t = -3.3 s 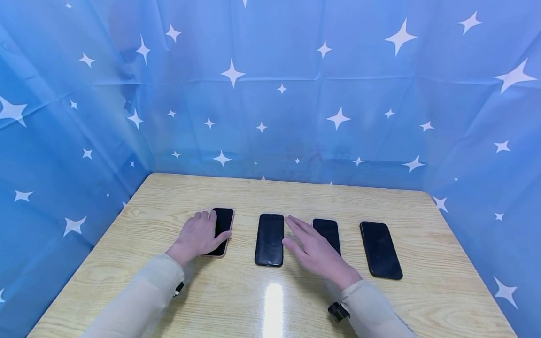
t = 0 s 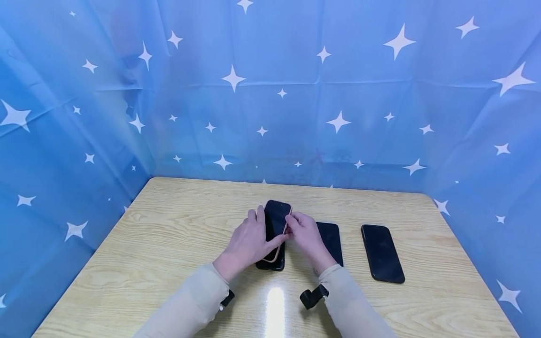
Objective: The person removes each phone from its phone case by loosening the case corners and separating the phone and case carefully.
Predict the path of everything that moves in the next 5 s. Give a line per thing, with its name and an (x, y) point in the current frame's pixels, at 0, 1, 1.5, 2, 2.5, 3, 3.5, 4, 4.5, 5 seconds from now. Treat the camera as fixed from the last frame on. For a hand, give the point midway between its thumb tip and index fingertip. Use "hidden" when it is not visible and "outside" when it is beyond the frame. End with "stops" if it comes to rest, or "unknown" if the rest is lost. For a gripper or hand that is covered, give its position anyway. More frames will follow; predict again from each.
black-screened smartphone: (276, 228) (281, 225) (283, 228) (284, 229) (284, 230) (283, 227) (278, 215) (273, 207) stops
pink phone case: (276, 230) (281, 225) (283, 228) (284, 229) (284, 230) (283, 227) (278, 215) (273, 207) stops
left hand: (279, 221) (280, 236) (280, 239) (282, 241) (283, 241) (281, 239) (277, 227) (274, 220) stops
right hand: (293, 221) (302, 210) (308, 204) (308, 205) (309, 206) (307, 204) (298, 212) (290, 222) stops

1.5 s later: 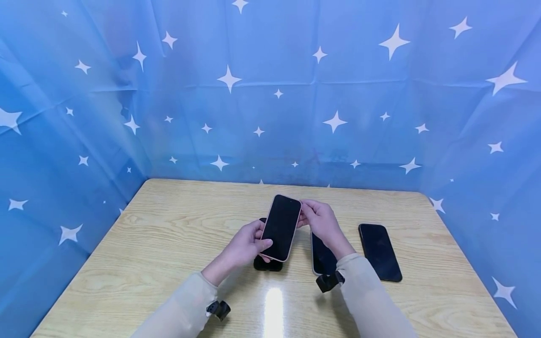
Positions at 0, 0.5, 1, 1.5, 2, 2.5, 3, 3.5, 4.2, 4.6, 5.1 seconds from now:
black-screened smartphone: (281, 228) (281, 229) (282, 230) (281, 228) (276, 215) (271, 208) (270, 208) (272, 209) (270, 208) (270, 211) (269, 213)
pink phone case: (281, 228) (281, 229) (282, 230) (281, 228) (276, 215) (271, 208) (270, 208) (272, 209) (270, 208) (270, 211) (269, 214)
left hand: (278, 239) (280, 241) (281, 242) (279, 239) (275, 228) (272, 221) (272, 221) (273, 221) (271, 221) (271, 224) (269, 228)
right hand: (305, 204) (305, 205) (306, 206) (304, 204) (295, 212) (288, 222) (288, 225) (290, 225) (287, 227) stops

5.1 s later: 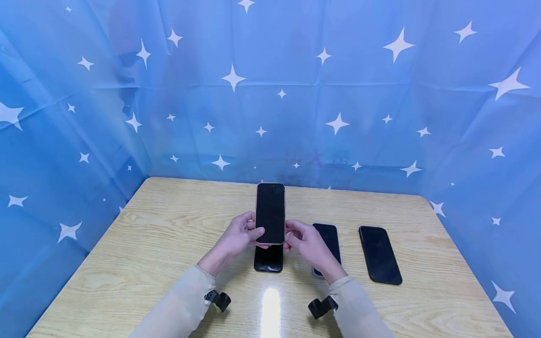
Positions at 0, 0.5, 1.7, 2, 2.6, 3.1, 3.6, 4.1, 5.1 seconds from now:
black-screened smartphone: (270, 213) (270, 214) (273, 215) (272, 215) (275, 214) (279, 211) (279, 209) (275, 204) (273, 201)
pink phone case: (270, 214) (270, 215) (270, 217) (269, 216) (256, 217) (250, 217) (242, 220) (239, 223) (239, 228)
left hand: (270, 229) (271, 227) (273, 229) (273, 229) (259, 229) (250, 231) (239, 233) (237, 236) (237, 239)
right hand: (289, 231) (292, 236) (290, 238) (290, 239) (294, 234) (297, 232) (295, 227) (291, 219) (288, 212)

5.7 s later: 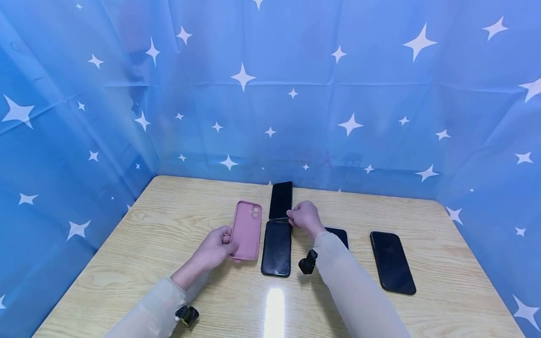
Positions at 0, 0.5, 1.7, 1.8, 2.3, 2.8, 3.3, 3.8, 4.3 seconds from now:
pink phone case: (246, 231) (244, 233) (245, 245) (245, 245) (243, 246) (246, 247) stops
left hand: (243, 243) (242, 244) (240, 253) (239, 254) (235, 256) (233, 256) (236, 246) (264, 244) (280, 250)
right hand: (296, 216) (299, 218) (302, 217) (301, 218) (301, 224) (305, 227) (309, 228) stops

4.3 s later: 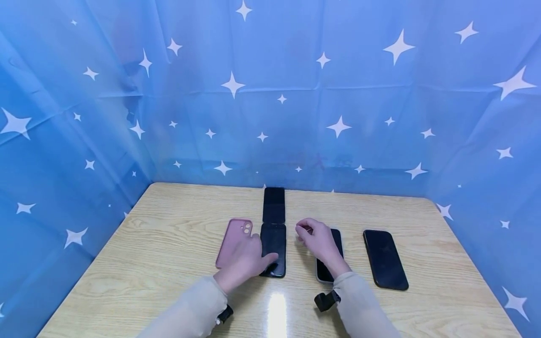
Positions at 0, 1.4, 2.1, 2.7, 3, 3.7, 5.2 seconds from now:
smartphone with black case: (273, 249) (276, 248) (283, 241) (296, 234) (301, 230) (306, 228) (304, 232)
left hand: (274, 250) (280, 251) (282, 243) (295, 236) (301, 235) (306, 234) (303, 238)
right hand: (303, 227) (308, 224) (313, 218) (319, 212) (323, 206) (328, 204) (324, 206)

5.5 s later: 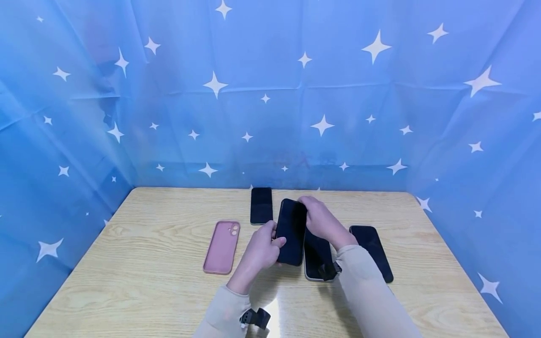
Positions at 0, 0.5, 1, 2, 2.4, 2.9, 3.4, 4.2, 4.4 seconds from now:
smartphone with black case: (291, 232) (288, 231) (285, 228) (280, 212) (278, 210) stops
left hand: (291, 238) (284, 238) (282, 233) (279, 218) stops
right hand: (310, 205) (307, 206) (304, 202) (298, 222) (297, 225) (298, 232) (297, 229) (295, 226) (293, 224)

